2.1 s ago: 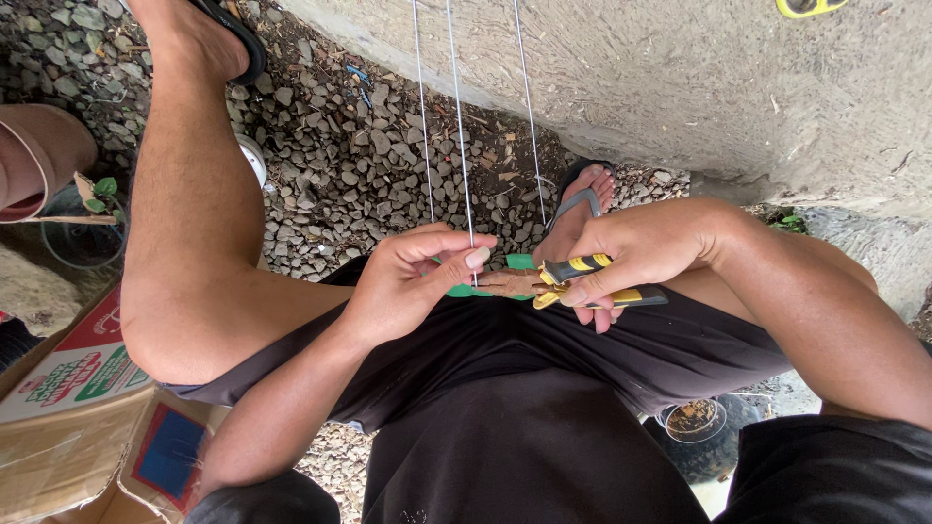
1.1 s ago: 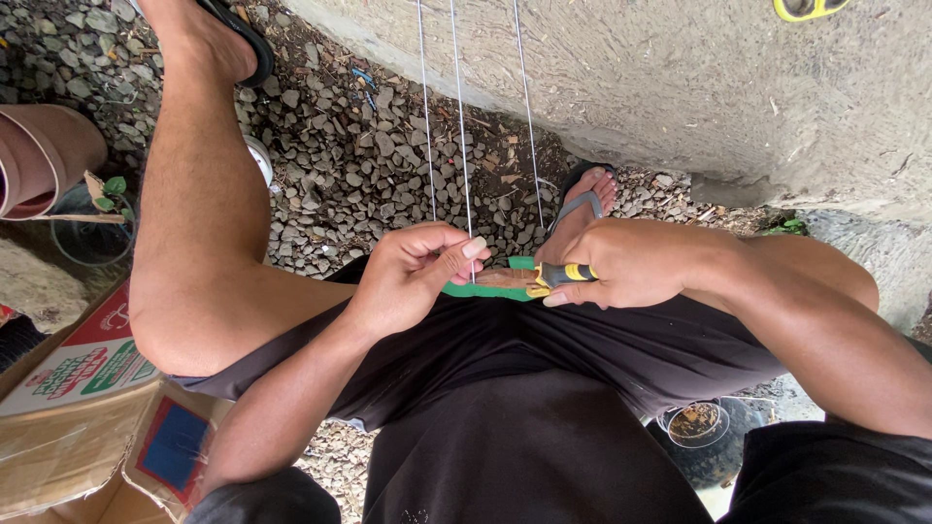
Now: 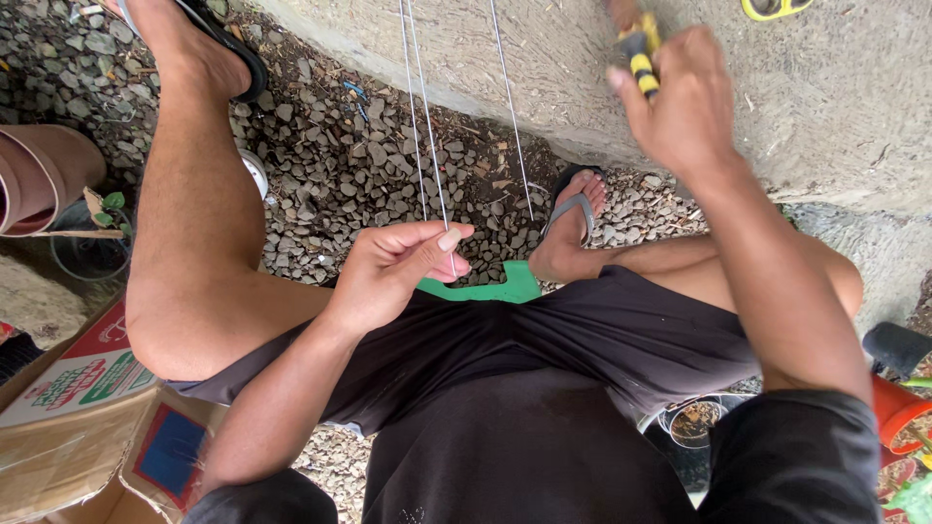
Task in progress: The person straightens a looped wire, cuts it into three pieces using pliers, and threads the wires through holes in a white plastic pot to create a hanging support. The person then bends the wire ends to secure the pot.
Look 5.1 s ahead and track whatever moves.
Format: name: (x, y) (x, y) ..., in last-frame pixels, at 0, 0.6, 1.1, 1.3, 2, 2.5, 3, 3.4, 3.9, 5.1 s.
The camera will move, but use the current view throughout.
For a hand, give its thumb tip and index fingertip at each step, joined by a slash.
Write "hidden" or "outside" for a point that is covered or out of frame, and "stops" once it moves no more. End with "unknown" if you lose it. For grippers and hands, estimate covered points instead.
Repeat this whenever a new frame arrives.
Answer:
yellow and black pliers: (636, 44) (655, 38) (655, 38) (655, 38) (655, 38) (644, 19) (692, 47) (576, 249) (549, 284) (547, 284)
three-strand wire hanger: (433, 138) (427, 133) (416, 137) (422, 133) (470, 124) (448, 129) (444, 138) (446, 144) (455, 158) (454, 156)
left hand: (444, 242)/(463, 236) (440, 235)/(461, 226) (431, 231)/(452, 224) (434, 222)/(452, 211) (431, 193)/(426, 164) (457, 221)/(481, 203) (450, 226)/(478, 208) (460, 241)/(481, 225) (466, 248)/(487, 232) (465, 249)/(487, 237)
right hand: (614, 86)/(650, 75) (512, 230)/(548, 195) (460, 138)/(452, 181) (539, 124)/(522, 156) (467, 174)/(450, 174) (604, 40)/(659, 26) (681, 56)/(672, 95) (578, 286)/(581, 278) (561, 322)/(554, 294) (562, 319)/(566, 292)

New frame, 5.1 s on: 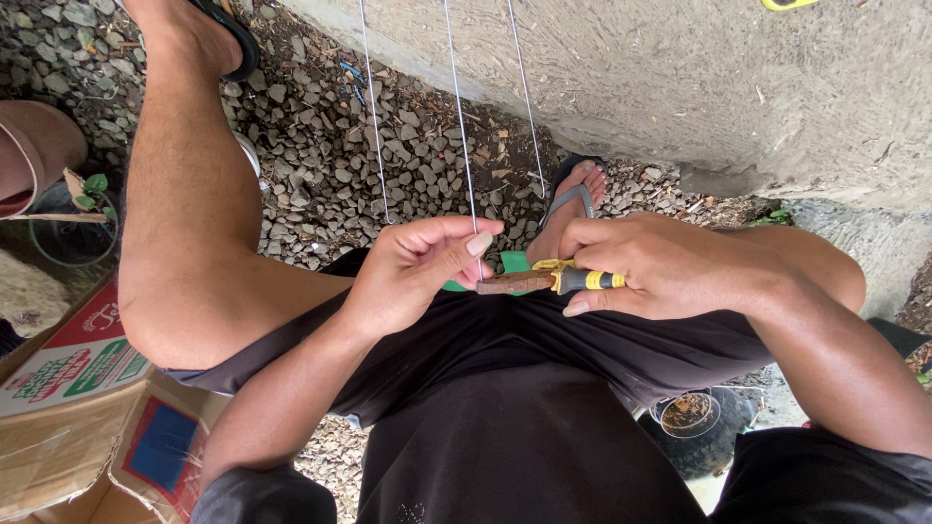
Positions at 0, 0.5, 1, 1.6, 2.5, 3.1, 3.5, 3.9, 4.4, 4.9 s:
yellow and black pliers: (556, 278) (545, 269) (548, 258) (561, 244) (546, 269) (539, 263) (533, 265) (529, 260) (535, 261) (661, 30)
three-strand wire hanger: (465, 143) (462, 138) (466, 134) (461, 138) (454, 137) (457, 137) (459, 138) (461, 138) (456, 137) (431, 129)
left hand: (474, 241)/(496, 228) (472, 238)/(489, 221) (480, 240)/(498, 230) (476, 238)/(492, 228) (467, 236)/(483, 223) (467, 239)/(485, 232) (464, 240)/(481, 234) (466, 240)/(483, 235) (469, 239)/(485, 232) (451, 236)/(473, 224)
right hand: (574, 315)/(577, 286) (560, 298)/(535, 253) (581, 241)/(569, 214) (572, 231)/(597, 242) (556, 299)/(565, 301) (547, 292)/(590, 287) (541, 292)/(574, 287) (537, 286)/(548, 271) (544, 290)/(548, 266) (644, 67)/(677, 69)

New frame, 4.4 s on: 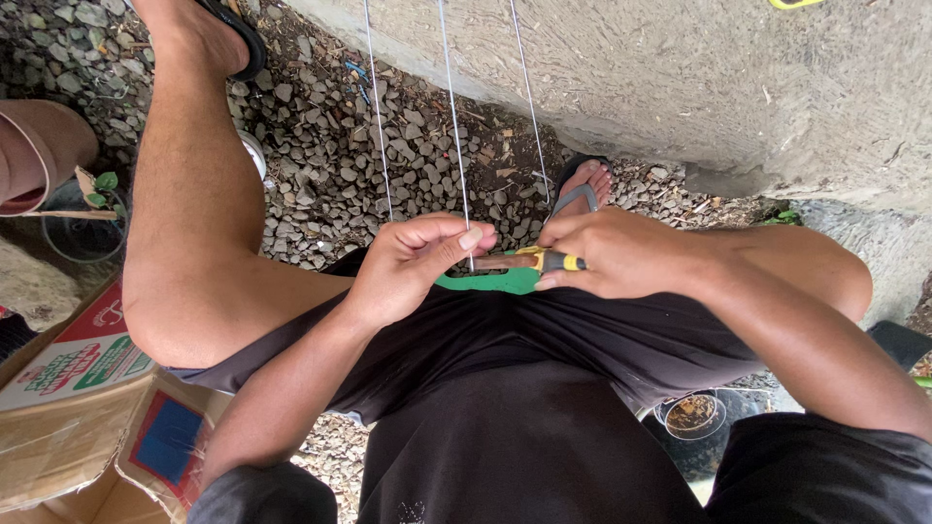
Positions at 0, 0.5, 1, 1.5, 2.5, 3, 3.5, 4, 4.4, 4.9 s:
yellow and black pliers: (536, 261) (665, 29) (664, 22) (674, 28) stops
three-strand wire hanger: (457, 137) (432, 129) (435, 119) (457, 106) (483, 1) outside outside (517, 12) (538, 70) (542, 103)
white plastic pot: (255, 156) (255, 156) (255, 156) (255, 156) (172, 206) (165, 195) (93, 210) outside (470, 185) (518, 266)
left hand: (469, 238)/(485, 232) (451, 236)/(473, 224) (454, 229)/(477, 220) (472, 223)/(488, 211) (137, 177)/(105, 194) (163, 193)/(150, 196) (90, 202)/(97, 198) outside (458, 267)/(447, 261) (481, 266)/(498, 245)
right hand: (545, 290)/(549, 266) (647, 67)/(681, 69) (638, 48)/(676, 52) (549, 142)/(560, 119) (533, 157)/(520, 156) (528, 152)/(515, 153) (540, 168)/(524, 165) (579, 176)/(557, 157) (593, 212)/(573, 186) (576, 232)/(571, 212)

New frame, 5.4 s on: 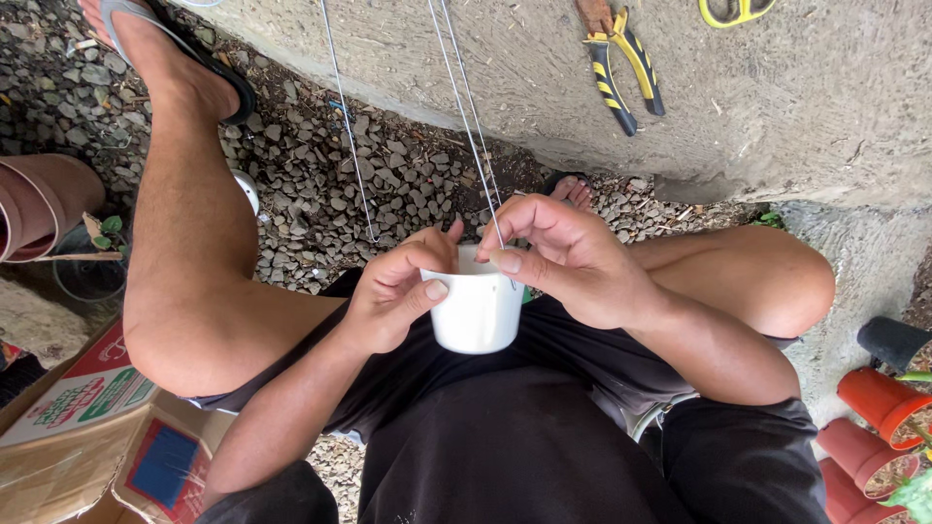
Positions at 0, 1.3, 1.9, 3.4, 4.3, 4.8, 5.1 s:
three-strand wire hanger: (470, 131) (453, 156) (441, 158) (427, 163) (422, 163) (441, 160) (452, 164)
white plastic pot: (475, 301) (487, 291) (480, 305) (475, 320) (482, 332) (476, 311) (468, 309)
left hand: (445, 288)/(444, 290) (450, 299)/(451, 300) (450, 307)/(450, 306) (458, 333)/(462, 321) (461, 338)/(468, 322) (466, 323)/(474, 309) (456, 319)/(463, 302)
right hand: (503, 261)/(492, 248) (497, 320)/(493, 278) (484, 328)/(490, 299) (476, 346)/(458, 298) (471, 337)/(461, 300) (481, 304)/(476, 284) (482, 292)/(476, 285)

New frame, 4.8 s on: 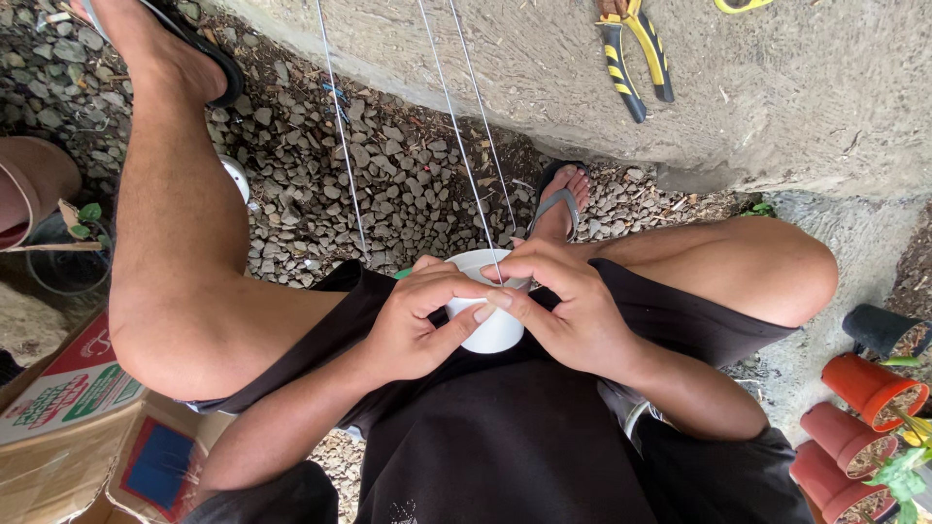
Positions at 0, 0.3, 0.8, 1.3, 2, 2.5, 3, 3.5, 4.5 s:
three-strand wire hanger: (460, 143) (470, 147) (461, 157) (455, 161) (458, 164) (456, 163) (457, 164) (468, 163) (457, 162)
white plastic pot: (485, 301) (473, 300) (472, 297) (480, 288) (482, 269) (478, 270) (469, 266) stops
left hand: (483, 313)/(492, 298) (473, 308)/(481, 290) (471, 306)/(479, 290) (472, 314)/(481, 299) (480, 323)/(490, 313) (469, 311)/(477, 300) (468, 310)/(476, 299) (463, 298)/(465, 286) (475, 304)/(481, 293)
right hand: (501, 293)/(496, 272) (500, 280)/(493, 274) (490, 288)/(479, 275) (489, 302)/(488, 268) (490, 335)/(501, 300) (485, 320)/(515, 298) (491, 309)/(502, 303) (498, 304)/(506, 296) (489, 304)/(502, 293)

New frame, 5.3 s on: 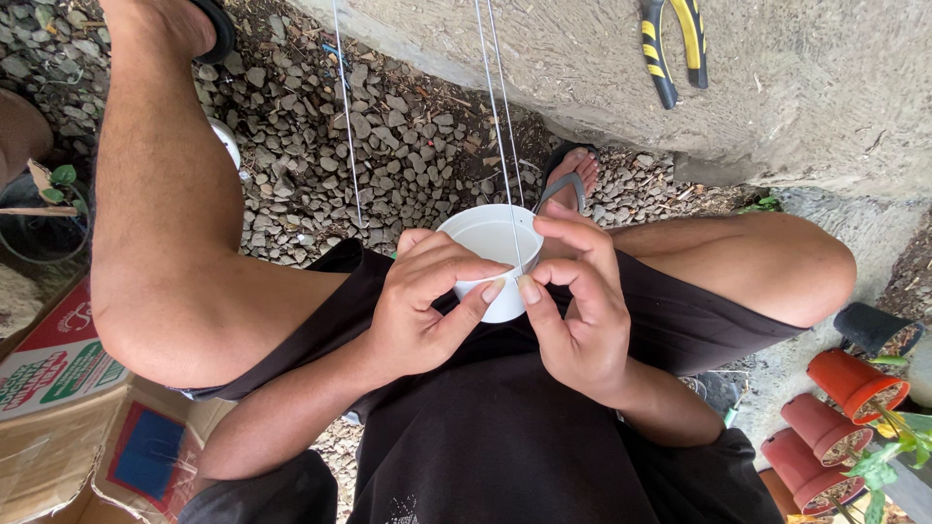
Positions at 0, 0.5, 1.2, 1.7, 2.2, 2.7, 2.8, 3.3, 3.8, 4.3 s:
three-strand wire hanger: (499, 140) (500, 139) (492, 143) (495, 140) (494, 142) (480, 144) (482, 145) (488, 146) (489, 152) (479, 146)
white plastic pot: (491, 262) (489, 262) (496, 279) (501, 272) (501, 274) (500, 282) (500, 287) (502, 289) (501, 291) (470, 276)
left hand: (496, 290)/(501, 273) (494, 291)/(500, 274) (515, 304)/(505, 274) (522, 300)/(515, 275) (517, 299)/(503, 275) (512, 311)/(493, 296) (513, 314)/(498, 297) (505, 298)/(499, 297) (500, 302)/(497, 298) (496, 290)/(485, 291)
right hand: (523, 282)/(533, 276) (520, 282)/(529, 279) (517, 288)/(528, 280) (526, 285)/(536, 279) (526, 290)/(531, 284) (525, 316)/(519, 286) (520, 338)/(522, 295) (506, 317)/(525, 293) (500, 322)/(526, 283) (495, 304)/(499, 273)

